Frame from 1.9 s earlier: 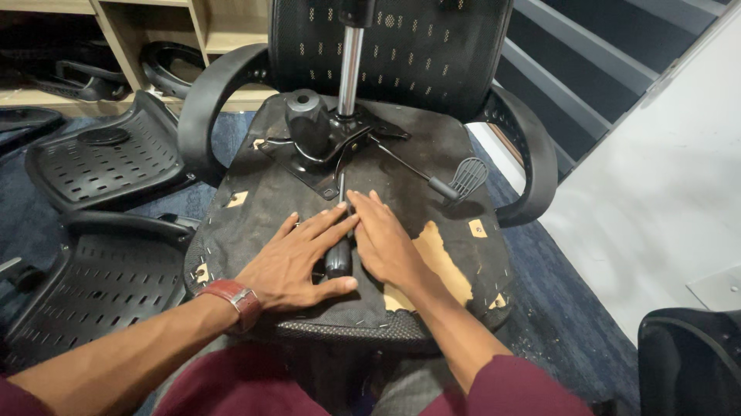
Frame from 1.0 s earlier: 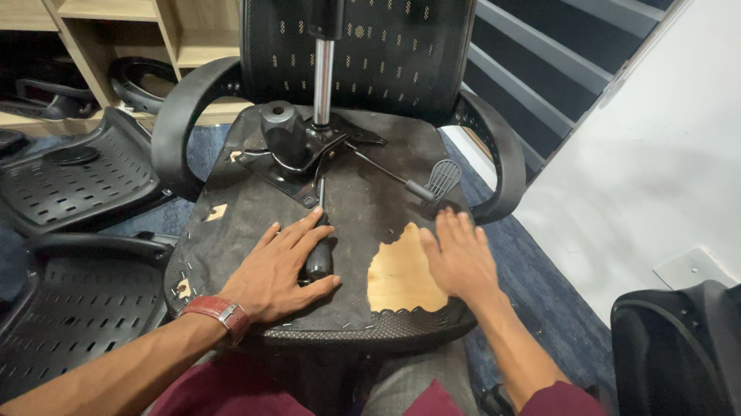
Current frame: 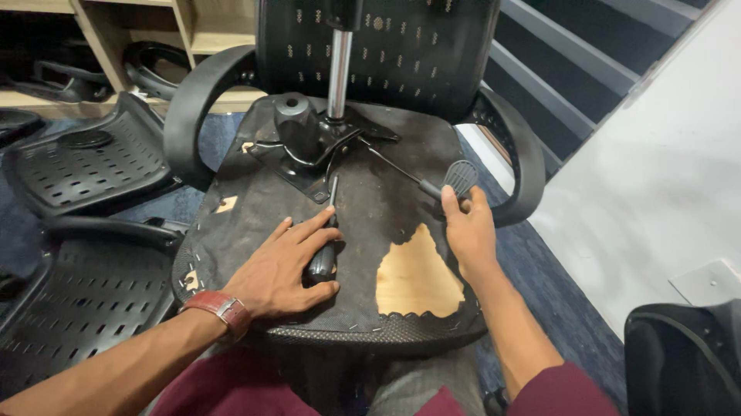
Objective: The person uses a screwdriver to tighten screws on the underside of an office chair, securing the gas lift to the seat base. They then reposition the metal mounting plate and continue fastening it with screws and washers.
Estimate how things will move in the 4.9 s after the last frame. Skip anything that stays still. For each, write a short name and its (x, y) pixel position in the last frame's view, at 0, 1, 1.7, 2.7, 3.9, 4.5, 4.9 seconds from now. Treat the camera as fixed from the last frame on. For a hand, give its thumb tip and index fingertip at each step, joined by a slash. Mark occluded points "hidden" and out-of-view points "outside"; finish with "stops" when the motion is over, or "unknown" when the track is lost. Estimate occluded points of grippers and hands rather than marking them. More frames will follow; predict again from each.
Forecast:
black-handled screwdriver: (325, 242) (322, 240) (323, 239) (347, 217) (331, 224) stops
left hand: (332, 289)/(335, 237) (328, 288)/(333, 236) (329, 285)/(334, 233) (333, 273)/(341, 231) (298, 96)/(282, 92) stops
right hand: (446, 192)/(455, 190) (473, 169)/(448, 181) (475, 168)/(449, 179) (476, 169)/(445, 184) (457, 196)/(424, 216) stops

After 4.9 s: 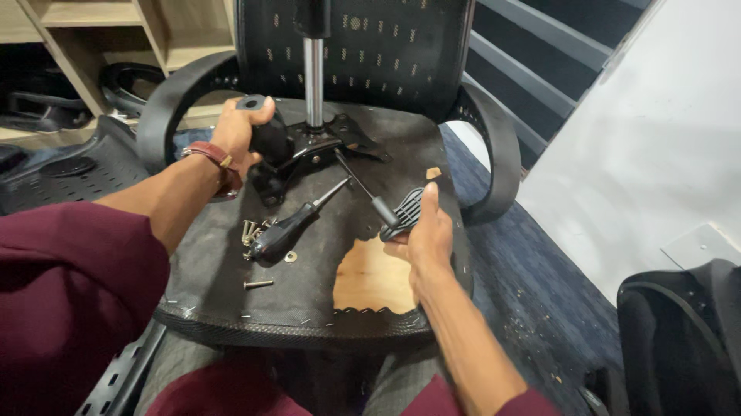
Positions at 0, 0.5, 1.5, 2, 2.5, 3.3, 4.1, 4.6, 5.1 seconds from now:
black metal mounting plate with gas lift and lever: (314, 141) (314, 140) (319, 145) (319, 147) (325, 147) (331, 147) stops
black-handled screwdriver: (296, 222) (296, 222) (296, 222) (296, 222) (296, 222) (296, 222) (358, 261) (407, 271) (399, 280)
left hand: (272, 101)/(257, 97) (273, 102)/(252, 97) (303, 128)/(266, 121) (311, 139)/(263, 124) (308, 134)/(261, 118) (261, 157)/(252, 146) (349, 286)/(349, 247) (396, 290)/(378, 236) (379, 305)/(371, 271)
right hand: (433, 188)/(404, 212) (438, 186)/(405, 212) (471, 160)/(444, 183) (478, 164)/(455, 175) (476, 180)/(450, 192) (440, 207)/(412, 210) (427, 187)/(419, 233) (432, 189)/(412, 223) (421, 192)/(400, 226)

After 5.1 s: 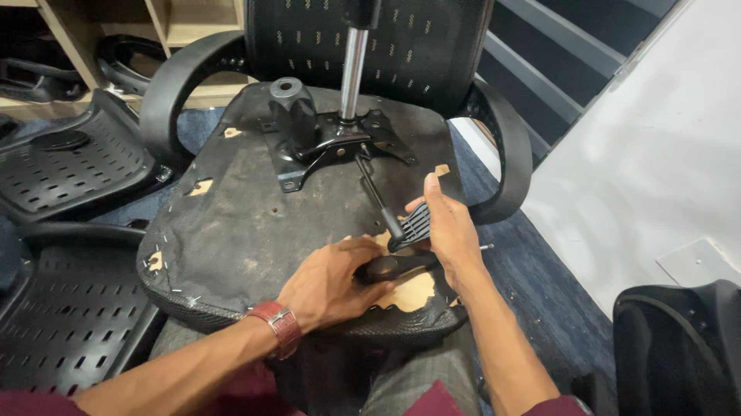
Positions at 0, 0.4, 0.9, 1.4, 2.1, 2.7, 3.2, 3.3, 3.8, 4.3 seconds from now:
black metal mounting plate with gas lift and lever: (345, 135) (343, 135) (340, 134) (322, 132) (315, 131) (313, 132) (330, 131) (335, 129) (339, 135) (341, 133)
left hand: (390, 289)/(381, 256) (331, 181)/(304, 153) (284, 151)/(282, 161) (278, 177)/(275, 171) (311, 202)/(301, 185) (284, 218)/(289, 190) (251, 203)/(277, 173) (249, 197)/(277, 168) (290, 157)/(291, 139) (364, 218)/(360, 182)
right hand: (434, 179)/(409, 213) (433, 179)/(413, 223) (411, 183)/(390, 221) (356, 184)/(337, 227) (367, 179)/(373, 187) (346, 187)/(359, 176) (345, 194)/(356, 200) (344, 195)/(355, 198) (360, 198)/(376, 174) (366, 198)/(381, 160)

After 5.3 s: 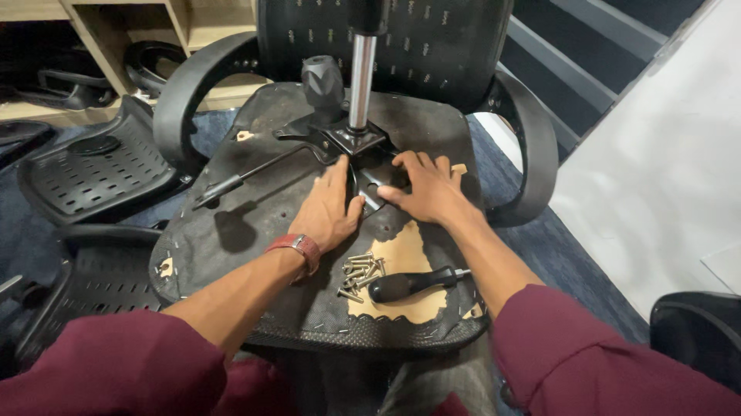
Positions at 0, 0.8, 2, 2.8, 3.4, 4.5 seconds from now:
black metal mounting plate with gas lift and lever: (355, 139) (353, 141) (360, 157) stops
left hand: (362, 197)/(343, 158) (353, 204)/(334, 164) (305, 198)/(308, 185) (302, 195)/(297, 189) (301, 194)/(297, 188) (293, 194)/(289, 188)
right hand: (380, 195)/(397, 163) (396, 182)/(408, 167) (396, 211)/(396, 205) (397, 217)/(393, 210) stops

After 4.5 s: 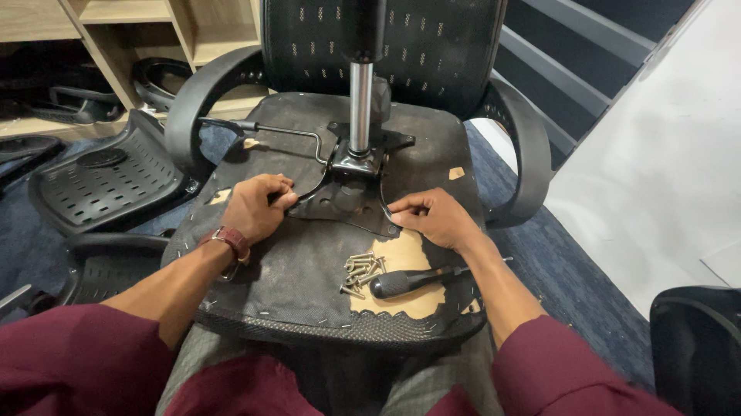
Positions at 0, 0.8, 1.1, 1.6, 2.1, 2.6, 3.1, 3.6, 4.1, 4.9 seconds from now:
left hand: (293, 197)/(289, 190) (310, 195)/(293, 194) (307, 194)/(293, 194) (308, 193)/(292, 195) (311, 193)/(301, 192) (315, 187)/(301, 193) (314, 190)/(301, 193) (316, 189)/(302, 193) (284, 181)/(289, 177) (293, 213)/(292, 197)
right hand: (393, 220)/(390, 211) (389, 219)/(389, 205) (393, 218)/(388, 203) (394, 213)/(389, 198) (395, 209)/(391, 197) (396, 210)/(393, 199) (395, 209)/(389, 193) (393, 209)/(388, 193) (397, 209)/(392, 196) (391, 218)/(387, 203)

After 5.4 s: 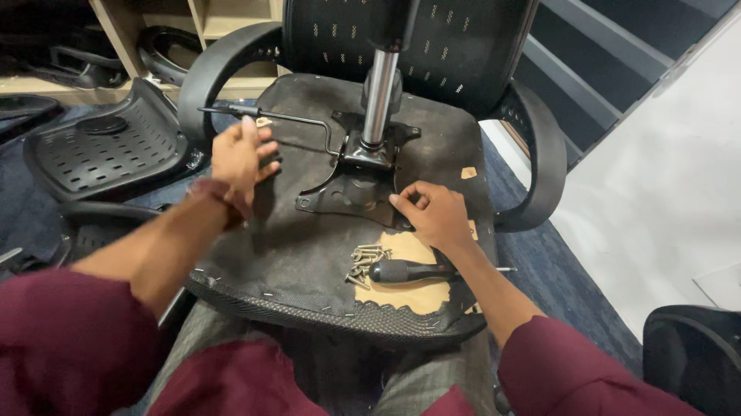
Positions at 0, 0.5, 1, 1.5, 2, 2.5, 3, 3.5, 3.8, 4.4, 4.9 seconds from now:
left hand: (257, 124)/(263, 125) (298, 103)/(278, 93) (280, 178)/(291, 154) (279, 173)/(230, 152) (248, 178)/(213, 185) (242, 175)/(212, 181) (232, 178)/(216, 175) (231, 176)/(222, 175) (277, 184)/(261, 166) (334, 217)/(314, 186) (325, 208)/(316, 188)
right hand: (394, 199)/(404, 201) (392, 204)/(399, 192) (391, 209)/(391, 196) (396, 208)/(393, 195) (443, 191)/(455, 179) (457, 193)/(468, 188) (457, 192)/(467, 187) (456, 190)/(465, 191) (435, 188)/(440, 185) (403, 206)/(408, 194) (405, 204)/(412, 201)

